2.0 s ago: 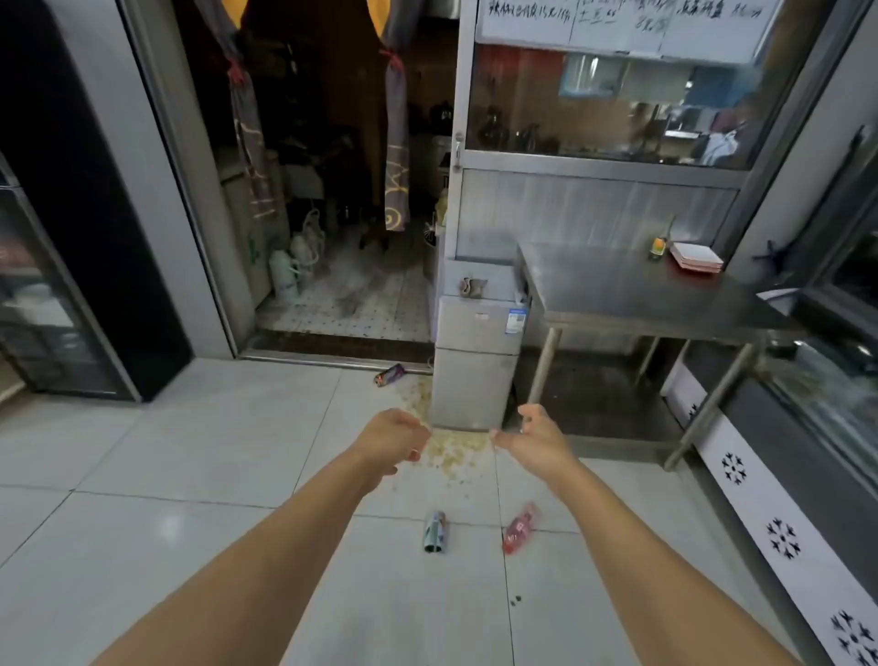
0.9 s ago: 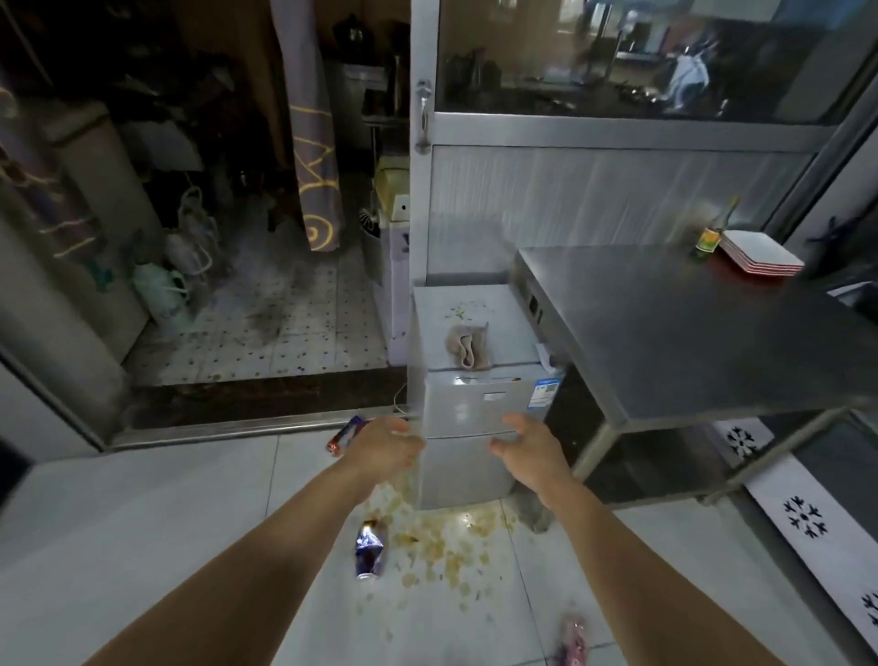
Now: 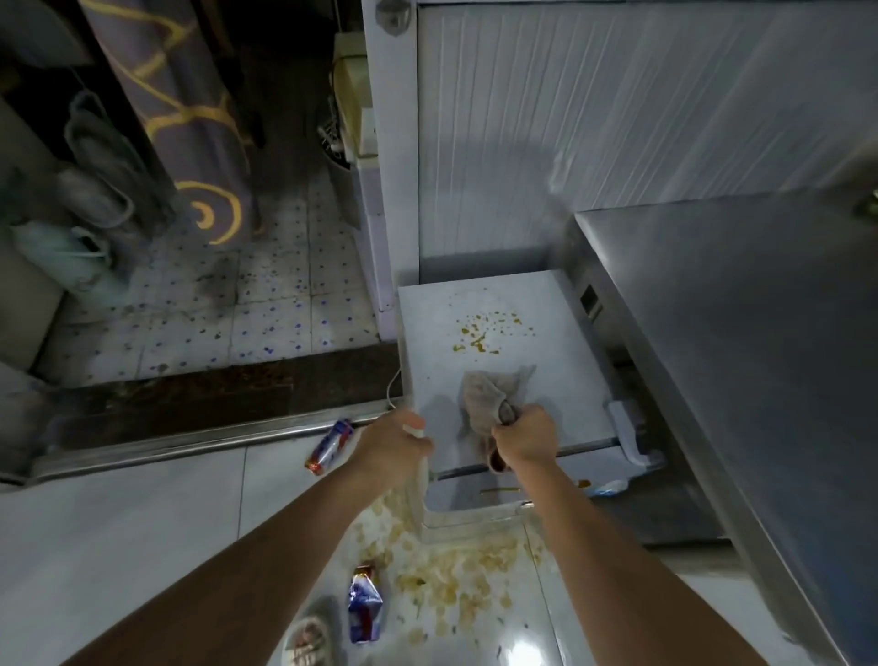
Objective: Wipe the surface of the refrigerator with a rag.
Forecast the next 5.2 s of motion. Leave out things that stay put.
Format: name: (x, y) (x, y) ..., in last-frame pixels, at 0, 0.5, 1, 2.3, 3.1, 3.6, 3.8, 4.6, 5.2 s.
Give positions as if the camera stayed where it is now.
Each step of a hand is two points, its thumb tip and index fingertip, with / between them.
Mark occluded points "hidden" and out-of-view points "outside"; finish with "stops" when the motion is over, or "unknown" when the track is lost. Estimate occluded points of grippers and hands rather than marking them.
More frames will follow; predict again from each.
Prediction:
gray-brown cleaning rag: (492, 408) (472, 333) (472, 337) (488, 345) (542, 294) (547, 288) (540, 289) (473, 298) (431, 338)
left hand: (434, 442)/(428, 425) (431, 335)/(445, 339) (439, 336)/(452, 331) (434, 325)/(442, 289) (428, 325)/(441, 294) (427, 324)/(441, 291) (427, 326)/(442, 294) (411, 342)/(409, 308) (365, 351)/(377, 317)
right hand: (501, 424)/(514, 425) (479, 342)/(470, 336) (500, 342)/(502, 324) (458, 348)/(466, 322) (523, 284)/(540, 264) (532, 274)/(547, 266) (522, 279)/(535, 269) (447, 292)/(456, 276) (394, 357)/(393, 325)

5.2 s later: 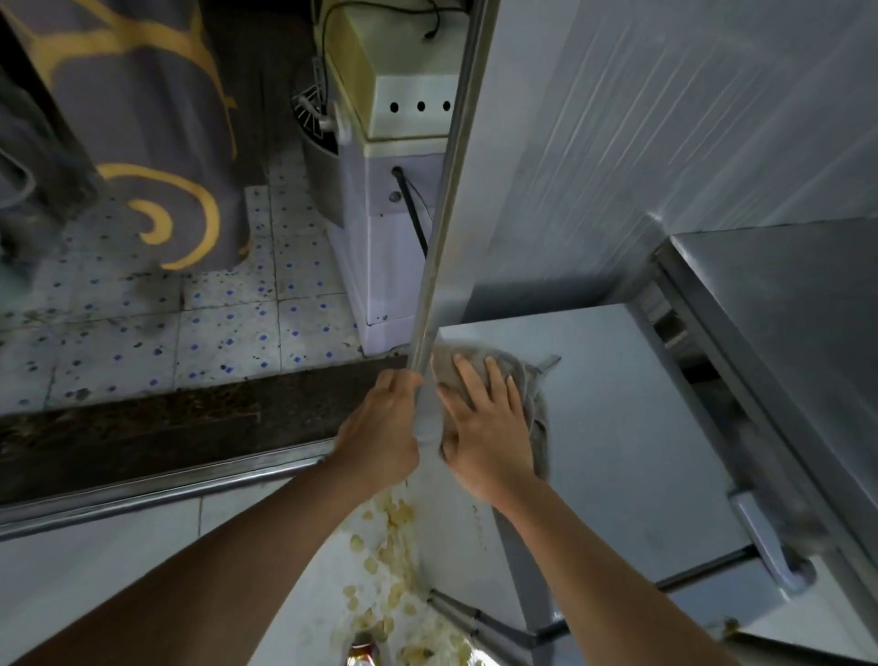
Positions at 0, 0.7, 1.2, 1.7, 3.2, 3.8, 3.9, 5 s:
gray-brown cleaning rag: (491, 402) (591, 401) (641, 376) (680, 432) (522, 460) (541, 510) (561, 560) (731, 526)
left hand: (408, 431)/(423, 379) (491, 431)/(499, 368) (504, 422)/(516, 368) (533, 444)/(541, 388) (452, 570)/(438, 443) (497, 601)/(483, 481) (521, 604)/(500, 485) (569, 596)/(554, 517)
right hand: (443, 432)/(437, 383) (558, 393)/(571, 354) (615, 364)/(631, 332) (653, 411)/(679, 378) (466, 483)/(475, 415) (495, 516)/(499, 455) (520, 566)/(519, 497) (708, 519)/(729, 473)

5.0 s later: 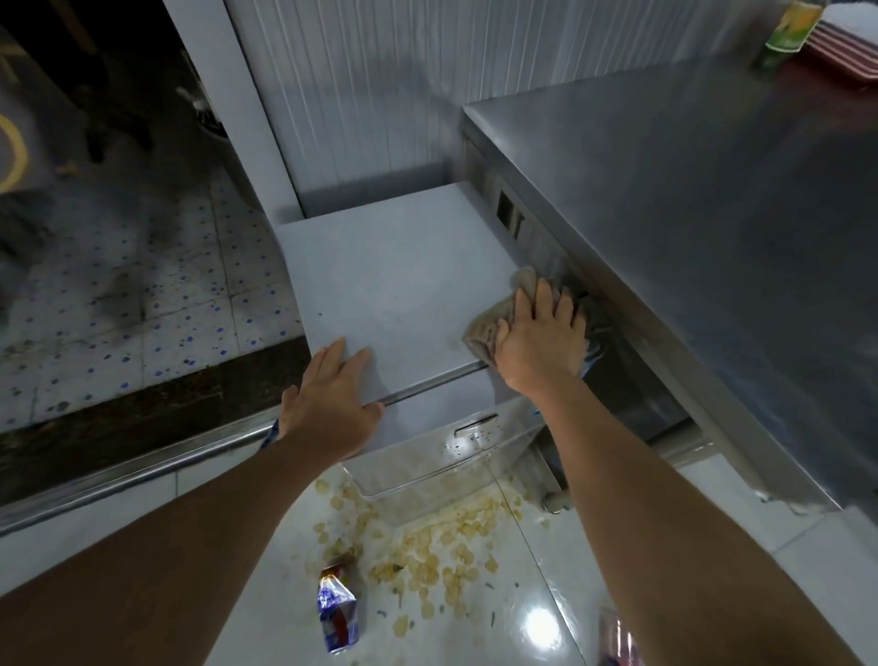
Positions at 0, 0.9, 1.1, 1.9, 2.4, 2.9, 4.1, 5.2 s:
gray-brown cleaning rag: (528, 325) (473, 385) (479, 381) (361, 394) (399, 422) (390, 423) (412, 433) (396, 448)
left hand: (379, 397)/(364, 340) (354, 416)/(336, 358) (350, 430)/(332, 370) (256, 485)/(255, 418) (289, 481)/(282, 417) (332, 474)/(298, 408) (347, 503)/(336, 455) (353, 489)/(333, 469)
right hand: (501, 320)/(525, 284) (441, 392)/(465, 348) (461, 382)/(467, 334) (311, 432)/(313, 360) (369, 453)/(382, 394) (371, 462)/(344, 407) (381, 453)/(369, 419) (361, 465)/(352, 448)

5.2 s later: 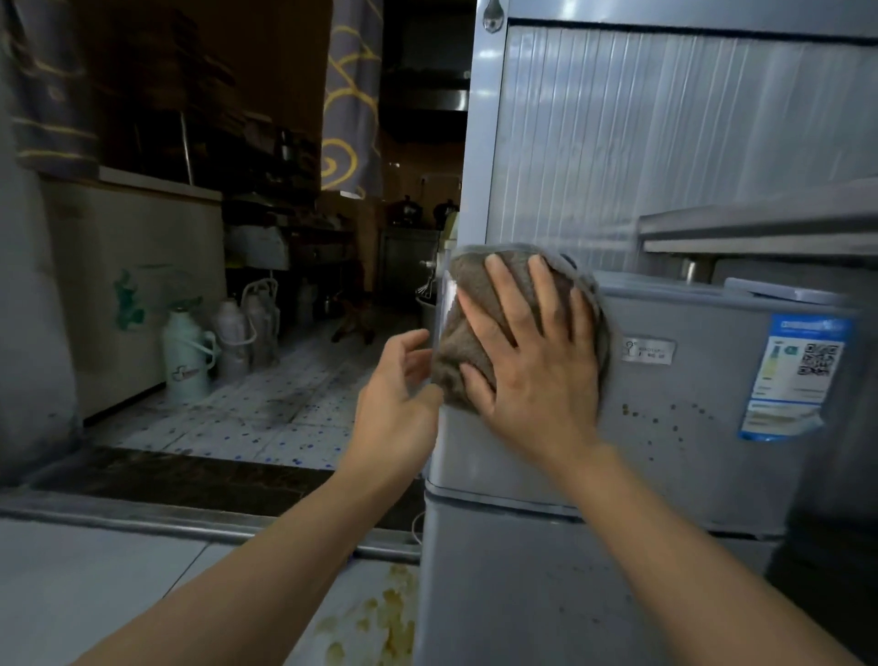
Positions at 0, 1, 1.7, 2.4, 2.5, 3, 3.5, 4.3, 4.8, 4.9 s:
gray-brown cleaning rag: (519, 327) (613, 366) (711, 382) (741, 546) (736, 540) (683, 529) (632, 535) (529, 494) (517, 510) (490, 507)
left hand: (441, 379)/(434, 327) (496, 366)/(459, 282) (519, 350)/(525, 274) (567, 448)/(582, 361) (554, 469)/(563, 380) (518, 490)/(519, 414) (469, 518)/(459, 432) (419, 541)/(390, 453) (403, 536)/(387, 451) (405, 540)/(390, 454)
right hand: (464, 354)/(474, 274) (544, 376)/(579, 297) (644, 378)/(679, 315) (716, 528)/(788, 501) (719, 512)/(800, 488) (620, 523)/(667, 470) (560, 545)/(573, 485) (471, 492)/(477, 438) (467, 507)/(451, 483) (441, 506)/(426, 481)

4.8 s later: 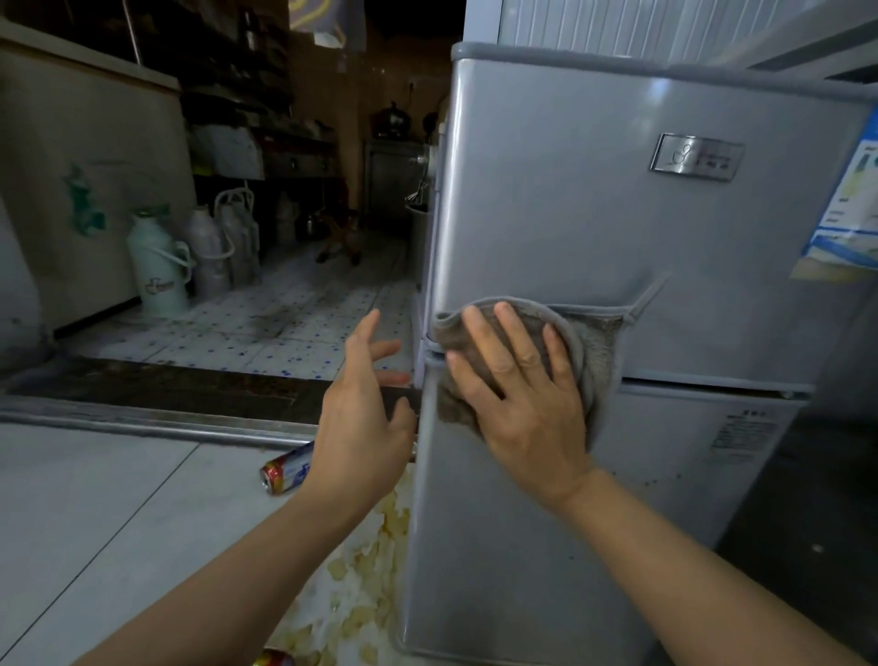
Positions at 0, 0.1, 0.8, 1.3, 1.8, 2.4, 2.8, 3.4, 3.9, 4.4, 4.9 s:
gray-brown cleaning rag: (528, 368) (498, 367) (647, 389) (524, 366) (782, 402) (712, 485) (608, 546) (553, 536) (513, 533) (490, 492) (464, 440)
left hand: (400, 399)/(380, 305) (402, 403)/(384, 308) (456, 410)/(435, 315) (451, 420)/(439, 319) (497, 439)/(511, 339) (473, 493)/(507, 399) (477, 477)/(509, 399) (428, 529)/(456, 433) (428, 535)/(418, 435) (393, 524)/(368, 424) (367, 548)/(346, 453)
right hand: (472, 367)/(454, 342) (443, 368)/(425, 339) (595, 389)/(602, 367) (497, 387)/(473, 348) (786, 407)/(813, 372) (681, 499)/(745, 464) (571, 573)/(577, 525) (534, 550)/(497, 515) (495, 554)/(455, 522) (466, 513)/(431, 473) (427, 477)/(414, 445)

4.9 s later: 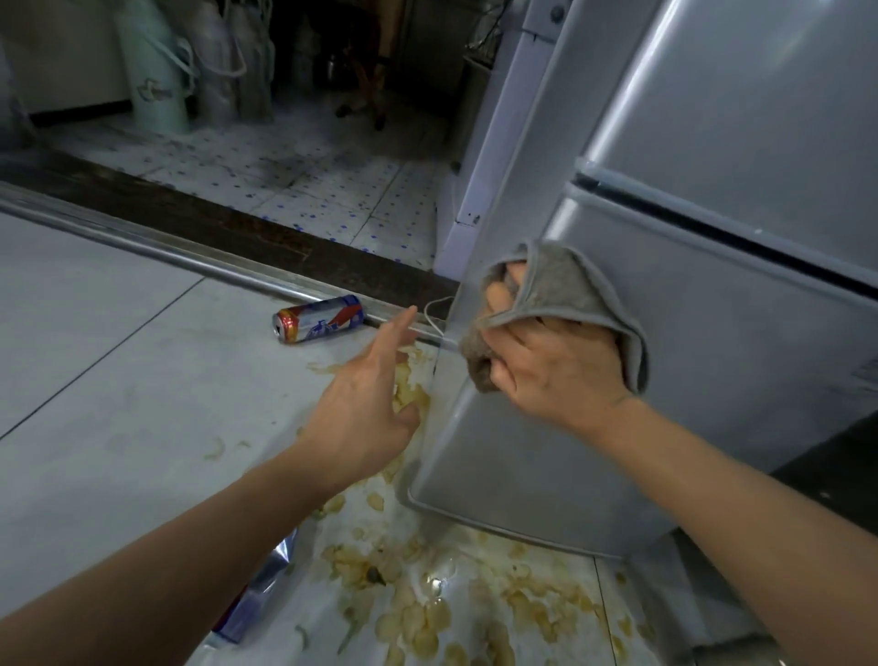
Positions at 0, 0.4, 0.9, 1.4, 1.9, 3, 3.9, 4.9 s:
gray-brown cleaning rag: (556, 313) (485, 410) (622, 357) (570, 456) (611, 481) (788, 419) (716, 474) (610, 591)
left hand: (420, 405)/(415, 299) (415, 424)/(416, 329) (464, 419)/(466, 324) (507, 400)/(477, 322) (510, 409)/(480, 330) (524, 466)/(602, 414) (472, 489)/(541, 445) (610, 565)/(586, 512)
right hand: (501, 346)/(492, 307) (447, 446)/(437, 438) (594, 364)/(569, 323) (575, 478)/(527, 460) (607, 503)/(571, 477) (798, 415)/(851, 425) (708, 464)/(754, 486) (597, 558)/(625, 539)

